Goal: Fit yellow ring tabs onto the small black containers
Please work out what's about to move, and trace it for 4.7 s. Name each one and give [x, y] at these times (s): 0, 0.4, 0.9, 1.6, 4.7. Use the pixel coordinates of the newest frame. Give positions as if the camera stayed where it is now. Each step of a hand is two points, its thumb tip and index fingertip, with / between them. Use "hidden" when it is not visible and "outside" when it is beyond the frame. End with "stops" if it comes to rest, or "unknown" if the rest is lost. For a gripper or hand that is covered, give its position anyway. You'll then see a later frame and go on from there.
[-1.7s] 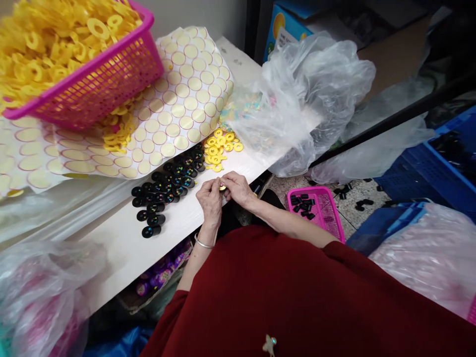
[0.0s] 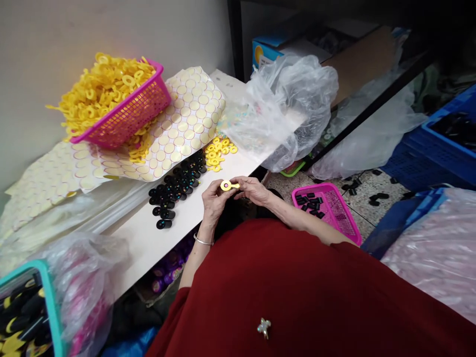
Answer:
small black container: [225, 188] [236, 193] hidden hidden hidden
yellow ring tab: [226, 185] [236, 190] [247, 200] [248, 192] hidden
left hand: [235, 188]/[227, 183] [243, 194]/[239, 189] [251, 203]/[249, 201] [247, 201]/[246, 195] unknown
right hand: [237, 180]/[232, 181] [235, 189]/[231, 190] [244, 204]/[240, 198] [247, 192]/[246, 191] [260, 172]/[257, 172]

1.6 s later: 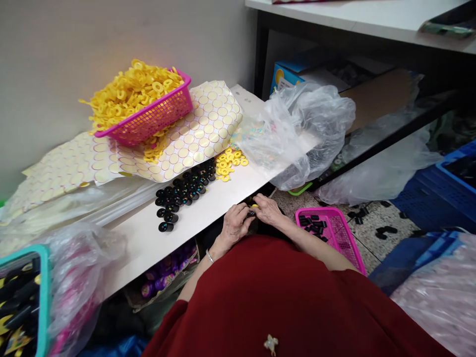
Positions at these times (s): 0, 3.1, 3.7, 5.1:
right hand: [252, 206]/[252, 204] [269, 189]/[267, 188] [242, 167]/[238, 160] [236, 172]/[235, 174]

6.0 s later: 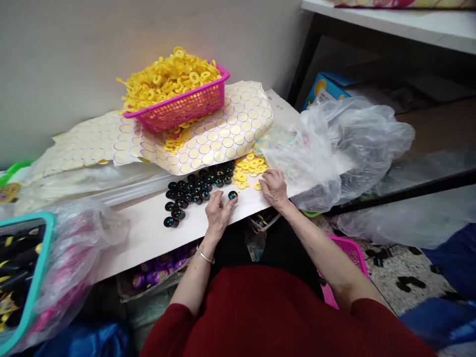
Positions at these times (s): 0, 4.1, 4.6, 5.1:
small pile of yellow ring tabs: [249, 169] [230, 189] [235, 187] [234, 186]
left hand: [233, 197]/[225, 192] [251, 181]/[250, 181] [261, 183]/[260, 183] [261, 178]/[261, 182]

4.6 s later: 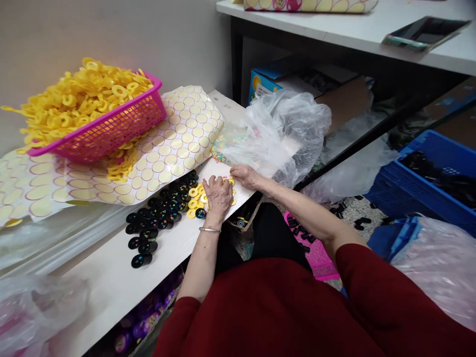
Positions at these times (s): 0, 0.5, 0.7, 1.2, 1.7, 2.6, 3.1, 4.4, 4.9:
small black container: [201, 213] [201, 213] [201, 213] [201, 213] [214, 215] [223, 205] stops
left hand: [229, 185]/[229, 185] [227, 181]/[229, 185] [220, 197]/[224, 195] [197, 223]/[195, 219] [218, 215]/[212, 211] [227, 206]/[223, 202] [229, 207]/[224, 202] [230, 208]/[225, 204] [230, 208]/[226, 205]
right hand: [233, 176]/[231, 181] [245, 194]/[244, 199] [241, 185]/[240, 189] [244, 180]/[240, 180] [241, 188]/[237, 188] [239, 177]/[238, 178] [240, 187]/[238, 190] [241, 188]/[239, 192] [229, 199]/[228, 202]

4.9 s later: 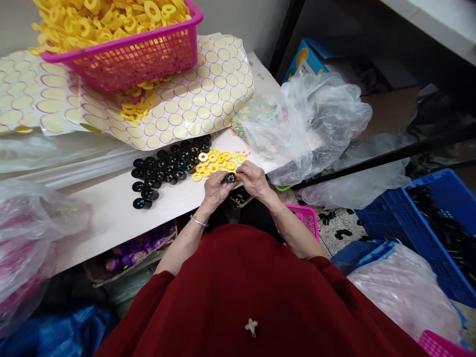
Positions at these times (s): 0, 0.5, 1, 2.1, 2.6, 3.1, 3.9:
small black container: [230, 178] [228, 179] [226, 179] [229, 143] stops
small black container: hidden hidden hidden hidden hidden [213, 171] [225, 178]
left hand: [235, 182]/[231, 178] [230, 182]/[231, 179] [232, 182]/[231, 178] [229, 149]/[228, 147] [193, 169]/[190, 168] [218, 174]/[213, 167] [228, 182]/[226, 177]
right hand: [237, 172]/[234, 176] [231, 177]/[230, 181] [230, 177]/[229, 180] [245, 152]/[244, 156] [247, 153]/[244, 157] [249, 168]/[246, 173] [230, 175]/[229, 179]

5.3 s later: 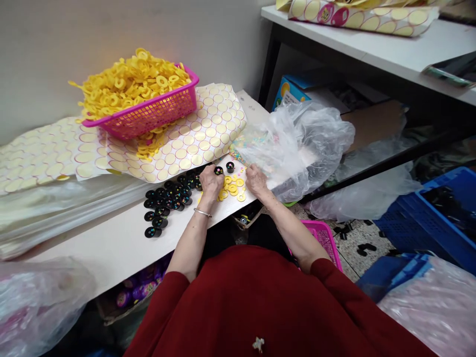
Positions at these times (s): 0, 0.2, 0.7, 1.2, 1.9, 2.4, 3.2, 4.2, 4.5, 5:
small black container: hidden hidden hidden [213, 172] [212, 169] [224, 194] [231, 207] [215, 180] [216, 170] [221, 165]
left hand: [221, 174]/[220, 170] [220, 170]/[223, 169] [225, 171]/[225, 167] [212, 177]/[213, 177] [213, 174]/[211, 172] [232, 199]/[224, 188] [240, 209]/[236, 201] [222, 182]/[216, 175] [218, 174]/[216, 169] [224, 170]/[222, 167]
right hand: [250, 174]/[245, 174] [250, 175]/[246, 175] [249, 177]/[246, 180] [248, 178]/[246, 180] [248, 177]/[247, 179] [234, 191]/[235, 194] [235, 205]/[233, 209] [246, 177]/[241, 173] [232, 172]/[229, 160] [237, 166]/[230, 156]

